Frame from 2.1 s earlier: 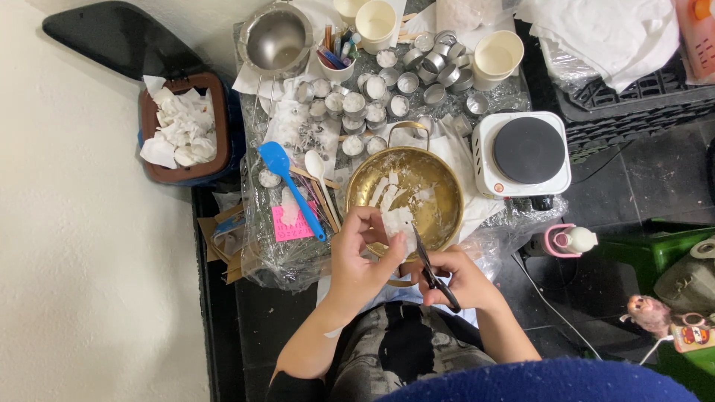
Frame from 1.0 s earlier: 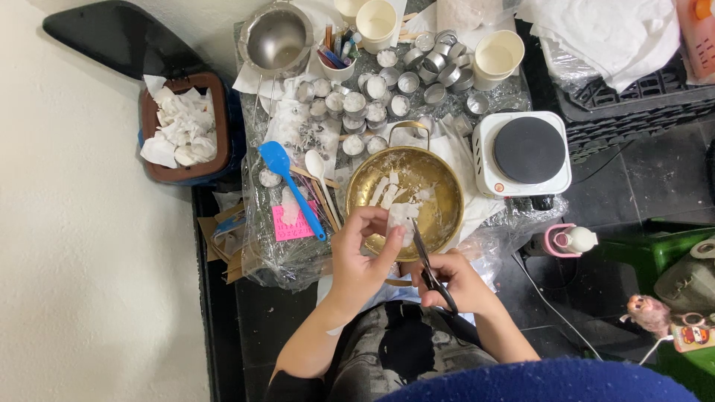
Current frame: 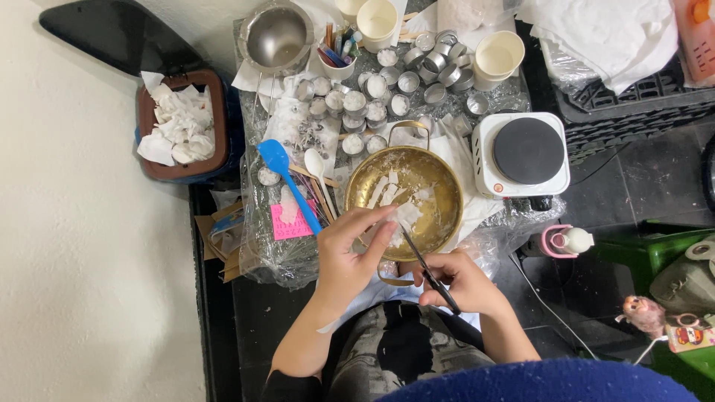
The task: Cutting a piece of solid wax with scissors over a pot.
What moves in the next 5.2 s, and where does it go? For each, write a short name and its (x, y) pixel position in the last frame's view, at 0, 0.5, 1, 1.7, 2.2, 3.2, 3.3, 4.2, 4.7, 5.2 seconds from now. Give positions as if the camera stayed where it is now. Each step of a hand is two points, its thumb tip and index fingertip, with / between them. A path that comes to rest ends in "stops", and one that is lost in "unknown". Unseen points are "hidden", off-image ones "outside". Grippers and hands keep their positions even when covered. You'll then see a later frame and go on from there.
black-handled scissors: (426, 268) (425, 268) (427, 268) (428, 262) (431, 268) (434, 269) (438, 272) (451, 275) (442, 258) (432, 259)
left hand: (393, 225)/(391, 206) (390, 223)/(392, 205) (391, 223)/(392, 202) (390, 228)/(374, 200) (389, 224)/(386, 202) (388, 230)/(389, 207) (387, 232)/(391, 208) (389, 234)/(399, 223) (404, 227)/(390, 175) (395, 223)/(385, 195)
right hand: (421, 304)/(422, 285) (417, 301)/(422, 284) (417, 299)/(423, 283) (417, 291)/(427, 276) (433, 303)/(430, 285) (435, 304)/(436, 291) (438, 303)/(441, 291) (447, 309)/(444, 281) (435, 291)/(440, 273) (420, 289)/(431, 273)

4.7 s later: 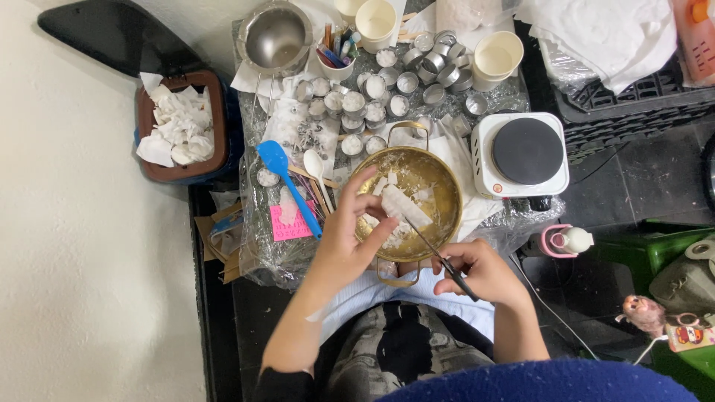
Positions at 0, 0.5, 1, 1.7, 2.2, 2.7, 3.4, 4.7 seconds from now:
left hand: (403, 228)/(389, 176) (394, 224)/(384, 196) (398, 227)/(394, 199) (397, 228)/(398, 202) (394, 225)/(402, 195) (389, 227)/(389, 216) stops
right hand: (435, 292)/(439, 274) (419, 289)/(430, 274) (443, 307)/(432, 287) (432, 297)/(440, 280) (442, 305)/(437, 281) (446, 300)/(441, 286) (451, 293)/(450, 281) (437, 296)/(435, 281)

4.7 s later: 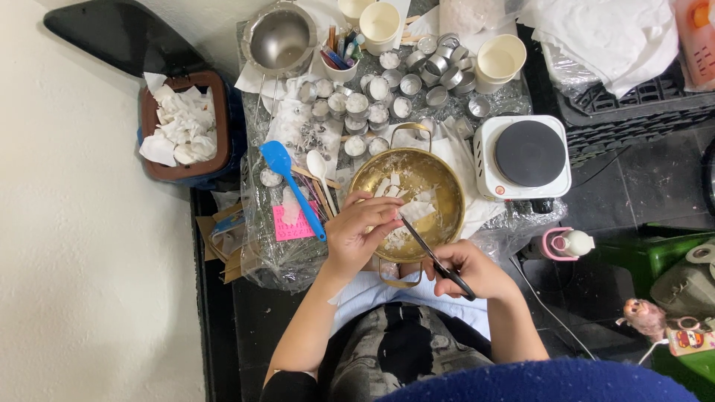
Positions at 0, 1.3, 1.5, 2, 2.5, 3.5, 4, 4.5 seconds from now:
black-handled scissors: (433, 259) (432, 254) (436, 256) (433, 269) (434, 273) (432, 260) (431, 271) (432, 275)
small wax bit with wick: hidden hidden (401, 209) (404, 227) (406, 232) (396, 224) (401, 228) (403, 233)
left hand: (401, 221)/(393, 217) (392, 205)/(391, 195) (395, 217)/(396, 205) (401, 234)/(402, 221) (403, 237)/(405, 223) (395, 232)/(390, 217) (399, 235)/(401, 220) (402, 237)/(406, 223)
right hand: (437, 295)/(435, 281) (434, 288)/(428, 272) (440, 296)/(432, 274) (438, 313)/(430, 289) (441, 314)/(435, 294) (432, 298)/(423, 275) (434, 312)/(431, 292) (437, 316)/(431, 298)

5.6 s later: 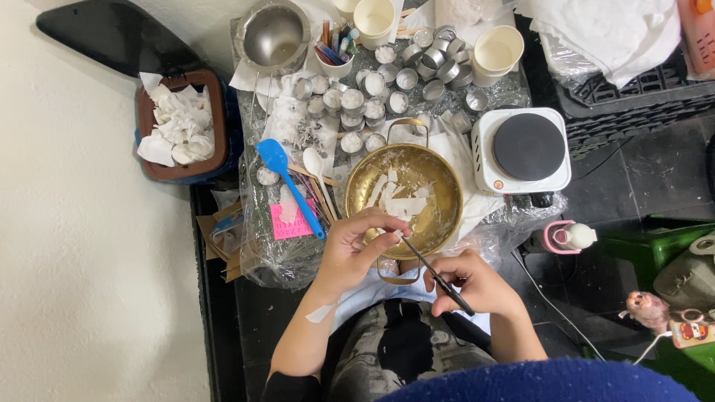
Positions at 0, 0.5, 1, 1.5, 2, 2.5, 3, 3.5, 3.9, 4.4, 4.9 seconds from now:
black-handled scissors: (433, 274) (434, 274) (434, 270) (433, 266) (421, 263) (416, 265) stops
small wax bit with wick: (400, 233) (400, 234) (396, 227) (395, 225) (399, 227) (401, 225) (401, 227) (398, 229) (399, 231) (400, 232) (386, 225)
left hand: (397, 237)/(404, 229) (397, 238)/(405, 227) (397, 234)/(400, 224) (391, 232)/(389, 220) (399, 237)/(396, 223) (403, 232)/(398, 222) (404, 232)/(397, 225) (398, 231)/(385, 223) (402, 239)/(387, 233) (399, 238)/(389, 234) (386, 233)/(378, 221)
right hand: (434, 314)/(435, 291) (436, 313)/(435, 290) (426, 304)/(432, 278) (423, 301)/(430, 277) (409, 300)/(413, 272) (412, 305)/(408, 281) (414, 304)/(407, 282) (414, 311)/(405, 286) (413, 313)/(403, 286) (410, 308)/(412, 287) (411, 307)/(410, 283)

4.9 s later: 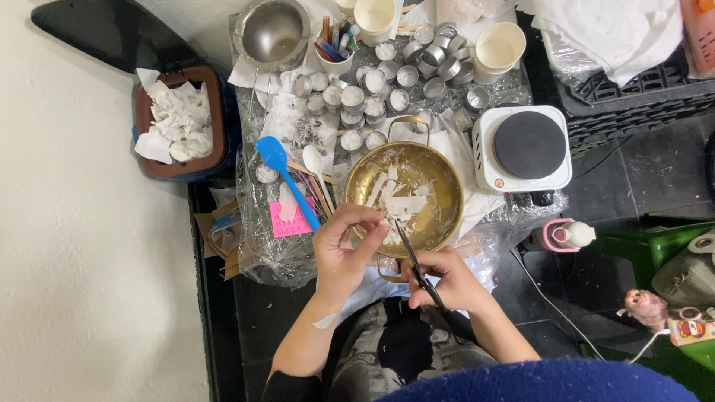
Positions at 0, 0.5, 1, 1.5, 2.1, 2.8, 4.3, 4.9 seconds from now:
black-handled scissors: (417, 267) (428, 276) (432, 277) (431, 274) (434, 281) (433, 278) (461, 221) (456, 219)
small wax bit with wick: (385, 222) (398, 238) (397, 242) (397, 240) (395, 250) (394, 243) (405, 233) (408, 235)
left hand: (385, 230)/(377, 219) (392, 245)/(388, 236) (395, 247)/(392, 242) (392, 243)/(393, 236) (389, 252)/(389, 247) (390, 250)/(390, 245) (400, 238)/(399, 233) (401, 238)/(405, 233)
right hand: (410, 305)/(409, 280) (427, 315)/(424, 288) (430, 315)/(430, 290) (423, 309)/(427, 284) (429, 319)/(432, 294) (427, 316)/(431, 289) (408, 242)/(430, 223) (409, 242)/(424, 222)

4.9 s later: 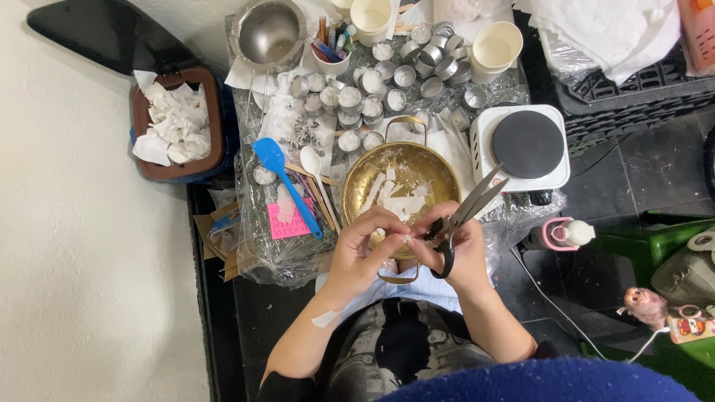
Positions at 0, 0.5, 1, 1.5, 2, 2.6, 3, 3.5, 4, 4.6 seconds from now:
black-handled scissors: (456, 221) (452, 219) (449, 197) (451, 208) (450, 196) (447, 195) (460, 191) (457, 192) (431, 217) (407, 247)
flat white piece of wax: (404, 205) (404, 205) (404, 205) (404, 205) (406, 205) (407, 209) (407, 209) (407, 213) (396, 225) (387, 242)
small wax bit with wick: (408, 237) (401, 230) (319, 204) (256, 172) hidden hidden hidden hidden hidden hidden
left hand: (401, 240)/(405, 235) (397, 241)/(392, 229) (321, 205)/(320, 198) (260, 179)/(250, 170) (393, 219)/(396, 199) (387, 216)/(389, 209) (398, 226)/(395, 201) (393, 226)/(388, 214) (382, 221)/(385, 210) (386, 225)/(386, 213)
right hand: (410, 244)/(424, 223) (411, 233)/(426, 211) (426, 201)/(444, 187) (438, 207)/(445, 193) (434, 206)/(453, 187) (420, 207)/(433, 189) (424, 209)/(439, 194) (425, 214)/(433, 201) (408, 245)/(411, 226) (412, 288)/(387, 248)

